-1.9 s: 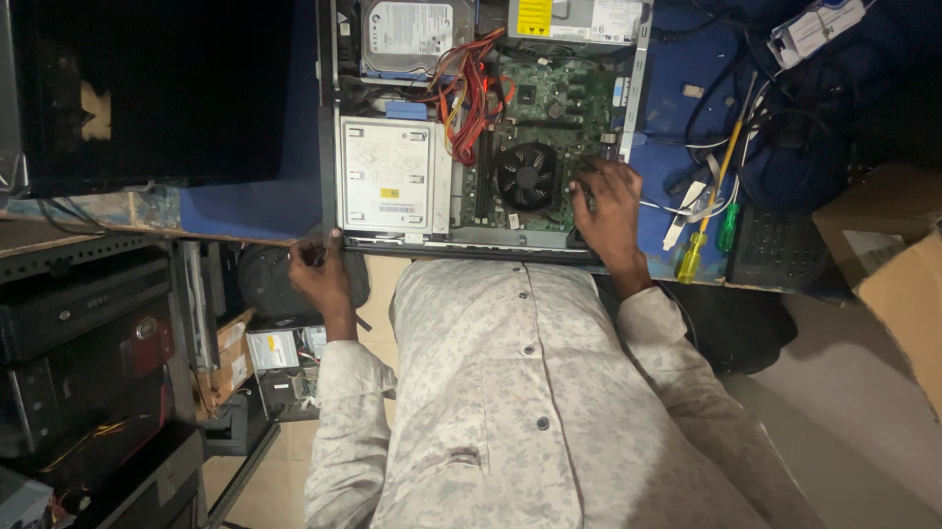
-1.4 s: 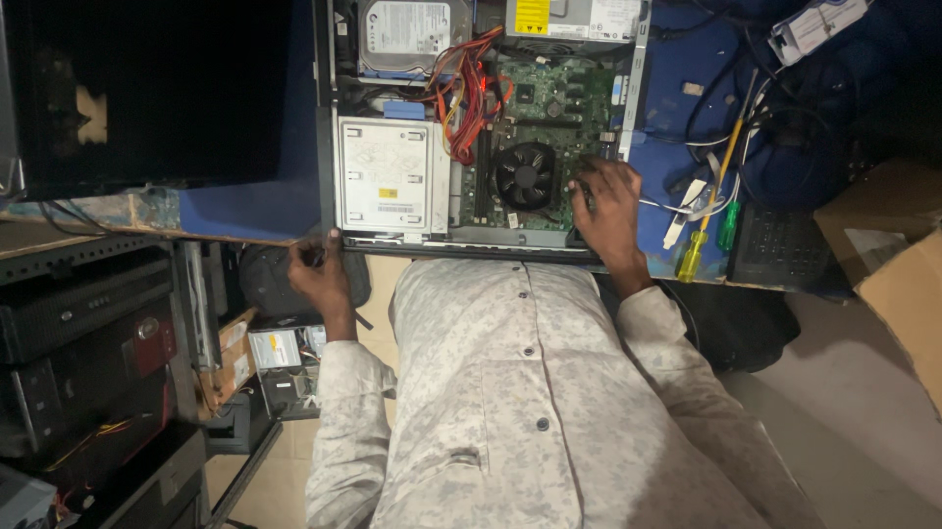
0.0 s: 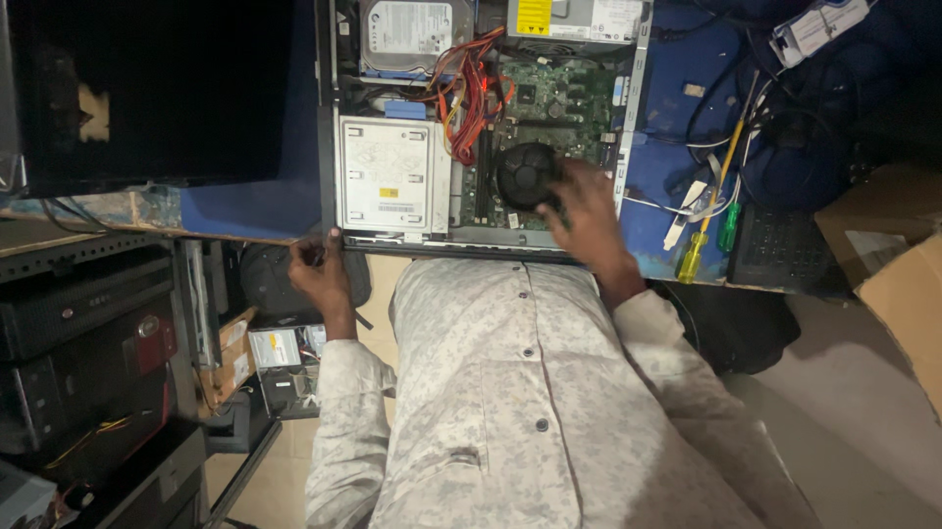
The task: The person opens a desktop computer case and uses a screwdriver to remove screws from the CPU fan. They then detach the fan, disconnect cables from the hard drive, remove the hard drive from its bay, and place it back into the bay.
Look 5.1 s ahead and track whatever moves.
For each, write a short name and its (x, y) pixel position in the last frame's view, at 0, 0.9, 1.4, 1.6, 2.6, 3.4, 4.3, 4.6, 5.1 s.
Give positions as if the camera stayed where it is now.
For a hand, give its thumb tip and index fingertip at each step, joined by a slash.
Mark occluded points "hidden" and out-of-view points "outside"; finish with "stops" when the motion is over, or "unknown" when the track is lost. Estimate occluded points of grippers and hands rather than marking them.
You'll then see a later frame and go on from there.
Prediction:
green-handled screwdriver: (732, 217) (732, 217) (732, 217) (732, 217) (732, 217) (613, 181) (606, 191) stops
left hand: (338, 230)/(325, 244) (337, 232)/(325, 243) (339, 231)/(324, 244) (339, 231)/(324, 243) (334, 233)/(318, 232) (343, 232)/(324, 231) (391, 232)/(362, 224) (527, 248)/(516, 202) (530, 247)/(517, 189)
right hand: (539, 208)/(549, 187) (589, 194)/(590, 185) (587, 191)/(590, 185) (596, 190)/(597, 184) (711, 236)/(750, 229) (610, 192)/(618, 180) (605, 200)/(613, 190) stops

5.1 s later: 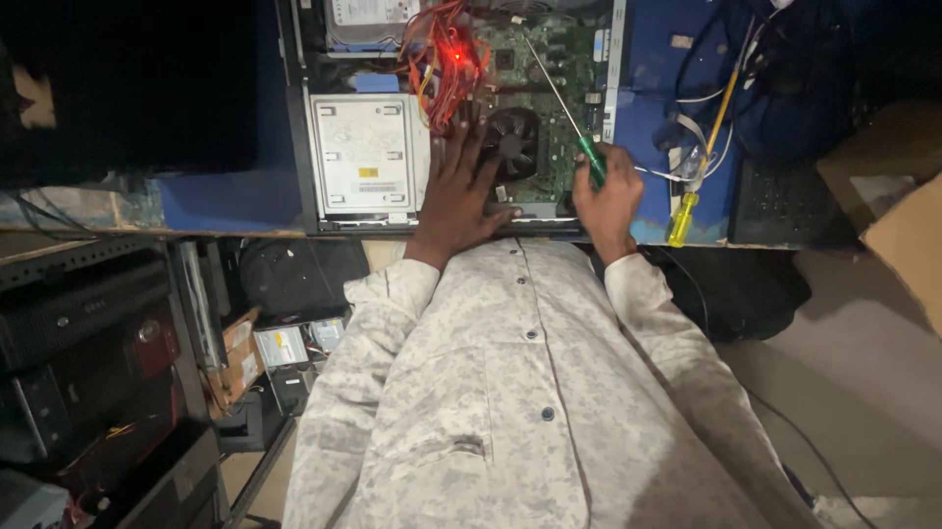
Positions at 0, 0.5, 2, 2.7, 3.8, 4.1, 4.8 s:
green-handled screwdriver: (586, 144) (586, 139) (582, 108) (617, 171) (630, 148) stops
left hand: (515, 214)/(496, 154) (516, 212)/(498, 151) (515, 207)/(500, 163) (513, 206)/(496, 145) (330, 237)/(322, 238) (318, 232)/(309, 232) (456, 190)/(441, 173)
right hand: (585, 159)/(595, 148) (586, 155)/(594, 146) (579, 122)/(584, 114) (617, 187)/(624, 182) (624, 163)/(632, 160) stops

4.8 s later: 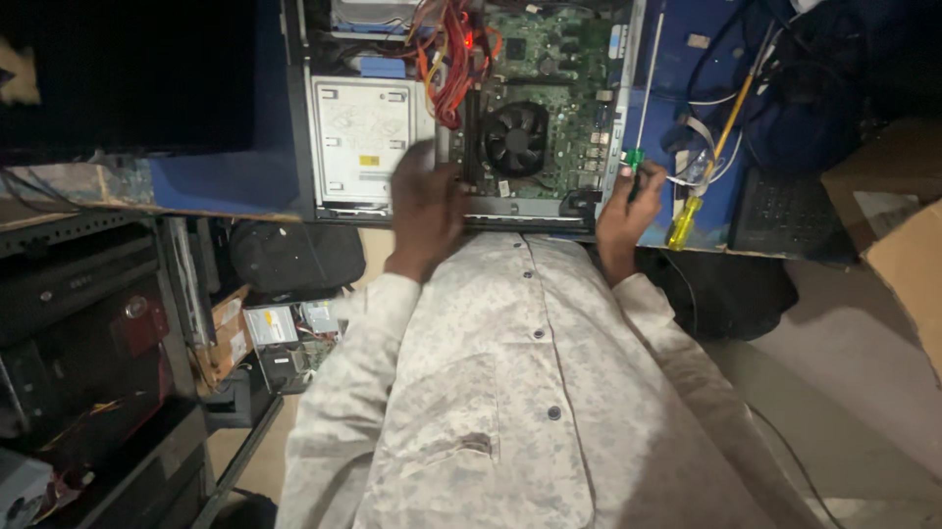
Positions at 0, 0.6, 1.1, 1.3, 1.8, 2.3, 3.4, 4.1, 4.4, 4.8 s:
green-handled screwdriver: (634, 156) (636, 157) (634, 157) (633, 157) (614, 138) (614, 122) (744, 197) (729, 190) stops
left hand: (461, 185)/(447, 167) (520, 195)/(513, 143) (518, 195)/(511, 142) (519, 194)/(508, 147) (513, 195)/(506, 158) (516, 200)/(506, 162) (514, 199)/(507, 141) (510, 182)/(501, 124) (510, 175)/(495, 120) (509, 178)/(493, 122)
right hand: (628, 167)/(639, 163) (628, 169)/(639, 165) (627, 169)/(636, 166) (625, 170)/(635, 165) (610, 159)/(622, 145) (609, 144)/(621, 130) (733, 209)/(760, 204) (546, 155)/(538, 117) (587, 126)/(587, 123) (569, 150)/(568, 137)

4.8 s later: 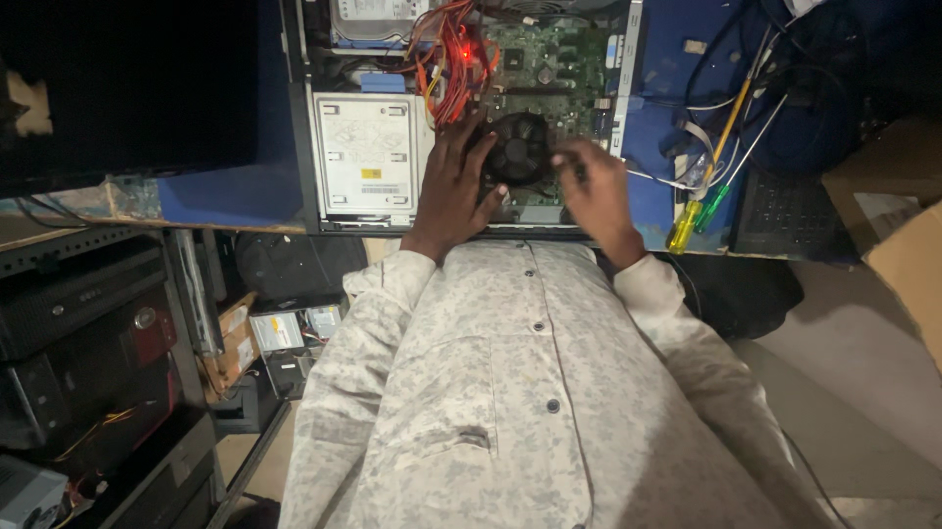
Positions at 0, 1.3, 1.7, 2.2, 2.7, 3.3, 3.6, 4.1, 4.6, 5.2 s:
green-handled screwdriver: (718, 195) (718, 195) (718, 195) (718, 195) (718, 195) (718, 195) (718, 195) (718, 195) (723, 198) (614, 156)
left hand: (506, 187)/(490, 134) (498, 178)/(477, 126) (500, 179)/(479, 127) (498, 183)/(480, 130) (498, 178)/(478, 128) (472, 184)/(467, 148) (351, 197)/(316, 178) (354, 197)/(311, 179) (491, 172)/(481, 136) (488, 171)/(478, 135)
right hand: (563, 159)/(562, 146) (556, 155)/(543, 112) (540, 171)/(537, 118) (529, 171)/(530, 119) (557, 157)/(541, 135) (585, 162)/(583, 154) (608, 159)/(605, 146) (518, 198)/(531, 163) (709, 203)/(732, 203) (619, 171)/(627, 167)

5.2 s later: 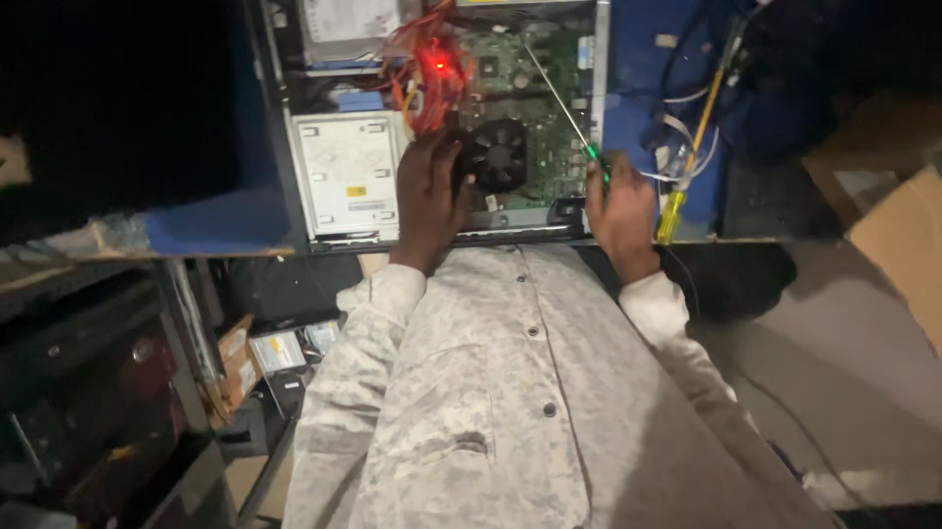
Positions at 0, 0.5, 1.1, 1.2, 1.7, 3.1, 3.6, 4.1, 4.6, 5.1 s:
green-handled screwdriver: (592, 151) (569, 120) (723, 203) (718, 199) (700, 196) (723, 194) (661, 196) (572, 140) stops
left hand: (469, 176)/(456, 142) (469, 176)/(454, 141) (470, 174)/(454, 141) (469, 175)/(453, 142) (468, 173)/(452, 138) (485, 195)/(479, 156) (495, 196)/(483, 157) stops
right hand: (599, 166)/(606, 160) (571, 132)/(578, 123) (711, 206)/(721, 204) (708, 207)/(722, 205) (585, 161)/(582, 146) (720, 175)/(722, 178) (654, 200)/(666, 177) (570, 140)/(569, 116) stops

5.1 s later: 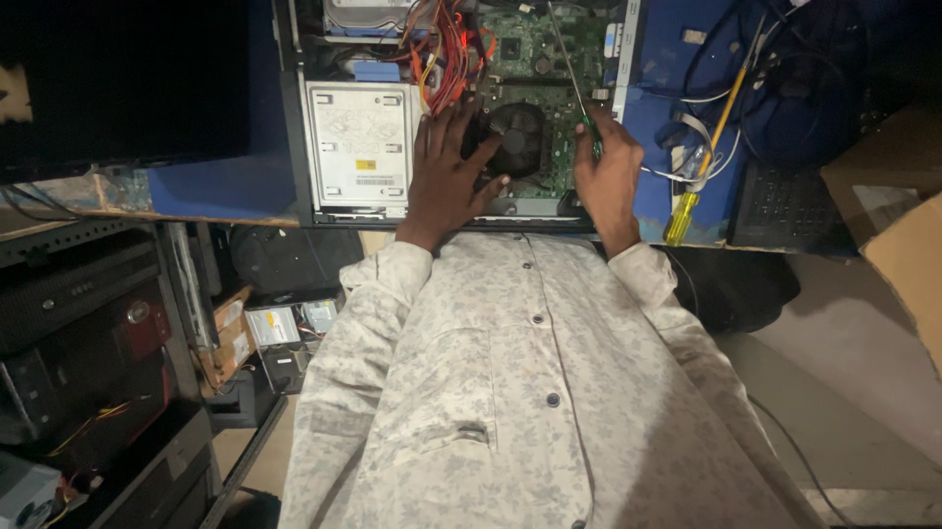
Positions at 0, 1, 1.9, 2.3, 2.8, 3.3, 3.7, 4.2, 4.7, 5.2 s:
green-handled screwdriver: (589, 125) (599, 141) (605, 155) (601, 153) (599, 153) (598, 126) (594, 124) (594, 122) (594, 120) (584, 117)
right hand: (585, 127)/(586, 104) (596, 145)/(601, 120) (600, 160)/(605, 137) (599, 158)/(602, 138) (596, 158)/(601, 136) (595, 134)/(597, 110) (592, 130)/(593, 105) (592, 132)/(594, 104) (590, 126)/(589, 97) (583, 116)/(579, 84)

